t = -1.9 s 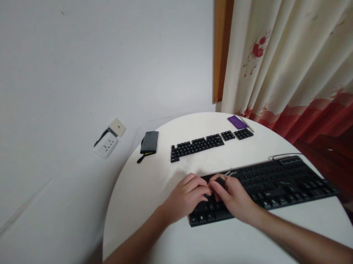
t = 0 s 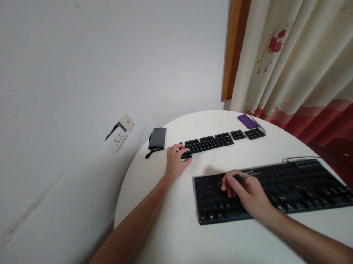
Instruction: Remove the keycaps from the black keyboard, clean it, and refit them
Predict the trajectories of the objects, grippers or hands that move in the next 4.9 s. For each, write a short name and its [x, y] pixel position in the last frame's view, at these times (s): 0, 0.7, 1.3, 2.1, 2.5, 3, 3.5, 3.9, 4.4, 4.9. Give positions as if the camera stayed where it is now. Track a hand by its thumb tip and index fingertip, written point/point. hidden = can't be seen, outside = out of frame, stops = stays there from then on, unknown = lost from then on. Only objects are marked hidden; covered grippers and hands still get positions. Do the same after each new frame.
wire keycap puller with black handle: [239, 178] [238, 179] [234, 189] [225, 182] [236, 176] [235, 176] [234, 176] [235, 175] [237, 174] [237, 177]
black keycap: hidden hidden hidden hidden [225, 183] [225, 183] [214, 173] [207, 166] [199, 159] [197, 160]
left hand: [190, 158]/[190, 151] [189, 157]/[190, 150] [208, 171]/[212, 171] [215, 176]/[220, 180] [222, 187]/[219, 179] [219, 184]/[223, 179] [220, 186]/[226, 183] [222, 188]/[227, 185] [199, 160]/[198, 157] [197, 161]/[197, 159]
right hand: [227, 176]/[225, 188] [227, 177]/[225, 188] [223, 191]/[223, 199] [220, 186]/[223, 197] [226, 176]/[222, 181] [226, 175]/[218, 176] [225, 176]/[219, 179] [226, 176]/[226, 186] [227, 173]/[224, 182] [227, 177]/[223, 184]

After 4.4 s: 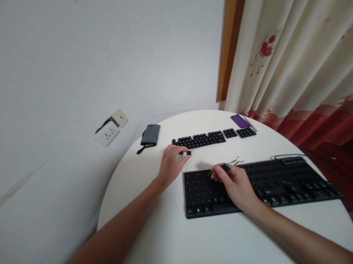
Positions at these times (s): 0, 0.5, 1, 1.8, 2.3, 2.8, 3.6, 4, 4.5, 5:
wire keycap puller with black handle: [225, 168] [224, 170] [223, 171] [222, 172] [222, 172] [222, 173] [225, 170] [220, 177] [219, 187] [216, 179]
black keycap: [189, 153] [187, 155] [186, 154] [185, 152] [185, 152] [184, 152] stops
left hand: [189, 156]/[189, 152] [188, 157]/[188, 156] [186, 155]/[186, 146] [184, 154]/[183, 143] [187, 155]/[186, 142] [185, 153]/[184, 139] [182, 155]/[182, 141] [206, 183]/[207, 185] [207, 198]/[205, 196] [205, 194]/[207, 197]
right hand: [215, 167]/[212, 176] [214, 170]/[211, 178] [213, 171]/[210, 181] [212, 172]/[210, 181] [212, 174]/[211, 183] [212, 173]/[210, 183] [216, 169]/[213, 177] [214, 180]/[212, 181] [213, 193]/[210, 197] [212, 180]/[217, 191]

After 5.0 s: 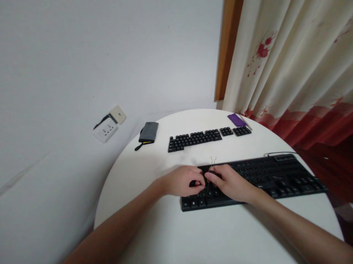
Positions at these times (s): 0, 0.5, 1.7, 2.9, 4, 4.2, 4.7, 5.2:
wire keycap puller with black handle: [211, 174] [212, 179] [222, 163] [220, 160] stops
left hand: [201, 188]/[202, 191] [201, 187]/[196, 190] [206, 173]/[209, 166] [207, 173]/[210, 172] [208, 173]/[210, 173] [208, 174]/[210, 173] [208, 174]/[212, 172] [211, 179]/[213, 177]
right hand: [207, 174]/[212, 185] [206, 183]/[211, 191] [214, 161]/[214, 171] stops

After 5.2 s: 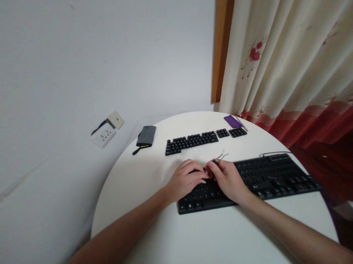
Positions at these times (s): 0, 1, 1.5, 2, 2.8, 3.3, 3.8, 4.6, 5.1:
wire keycap puller with black handle: [215, 162] [220, 160] [218, 160] [218, 161] [217, 161] [219, 160] [215, 175] [209, 178] [219, 157]
black keycap: [205, 175] [185, 153] [183, 152] [183, 152] [181, 151] [182, 151] hidden hidden hidden
left hand: [206, 182]/[208, 179] [187, 155]/[186, 153] [186, 154]/[185, 152] [185, 154]/[184, 147] [183, 153]/[182, 144] [183, 152]/[182, 144] [189, 154]/[192, 154] [189, 155]/[193, 156] [201, 164]/[199, 155]
right hand: [208, 162]/[207, 174] [213, 157]/[208, 166] [211, 159]/[207, 167] [210, 159]/[208, 167] [210, 160]/[207, 168] [212, 158]/[208, 167] [208, 178]/[208, 184] [204, 180]/[209, 190] [213, 157]/[211, 165]

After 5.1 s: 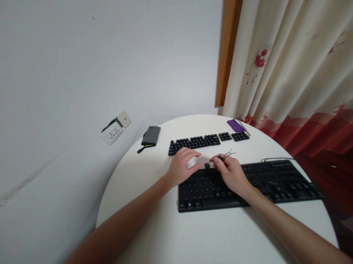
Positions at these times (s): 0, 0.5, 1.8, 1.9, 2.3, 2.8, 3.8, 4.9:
wire keycap puller with black handle: [221, 158] [219, 160] [219, 159] [219, 159] [221, 158] [221, 158] [219, 159] [217, 166]
black keycap: [207, 166] [205, 167] [208, 170] [208, 170] [192, 151] [191, 153] [188, 151] hidden
left hand: [202, 165]/[201, 156] [207, 171]/[206, 166] [206, 172]/[209, 168] [207, 173]/[209, 169] [192, 153]/[192, 149] [193, 154]/[192, 153] [189, 153]/[188, 144] [190, 152]/[194, 151]
right hand: [214, 158]/[213, 166] [212, 159]/[211, 167] [213, 158]/[212, 168] [213, 157]/[211, 168] [215, 155]/[210, 165] [215, 156]/[210, 165] [213, 157]/[210, 167] [211, 168]/[209, 172]

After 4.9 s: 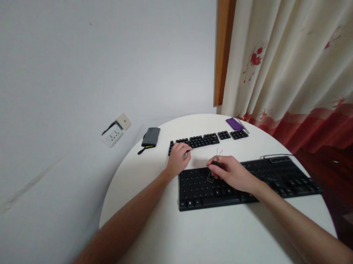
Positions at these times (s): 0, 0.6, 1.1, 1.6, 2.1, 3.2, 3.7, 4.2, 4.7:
wire keycap puller with black handle: [215, 164] [219, 183] [211, 172] [217, 156] [216, 159] [217, 155] stops
black keycap: hidden hidden hidden [208, 165] [207, 167] hidden hidden hidden [194, 151]
left hand: [189, 152]/[193, 151] [190, 153]/[195, 153] [191, 153]/[195, 153] [209, 171]/[207, 161] [206, 169]/[207, 168] [207, 175]/[212, 173] [206, 174]/[211, 173] [205, 176]/[209, 177] [194, 153]/[193, 150]
right hand: [210, 166]/[208, 171] [214, 191]/[213, 196] [207, 176]/[212, 185] [212, 157]/[211, 163] [210, 159]/[209, 165] [212, 157]/[211, 167] stops

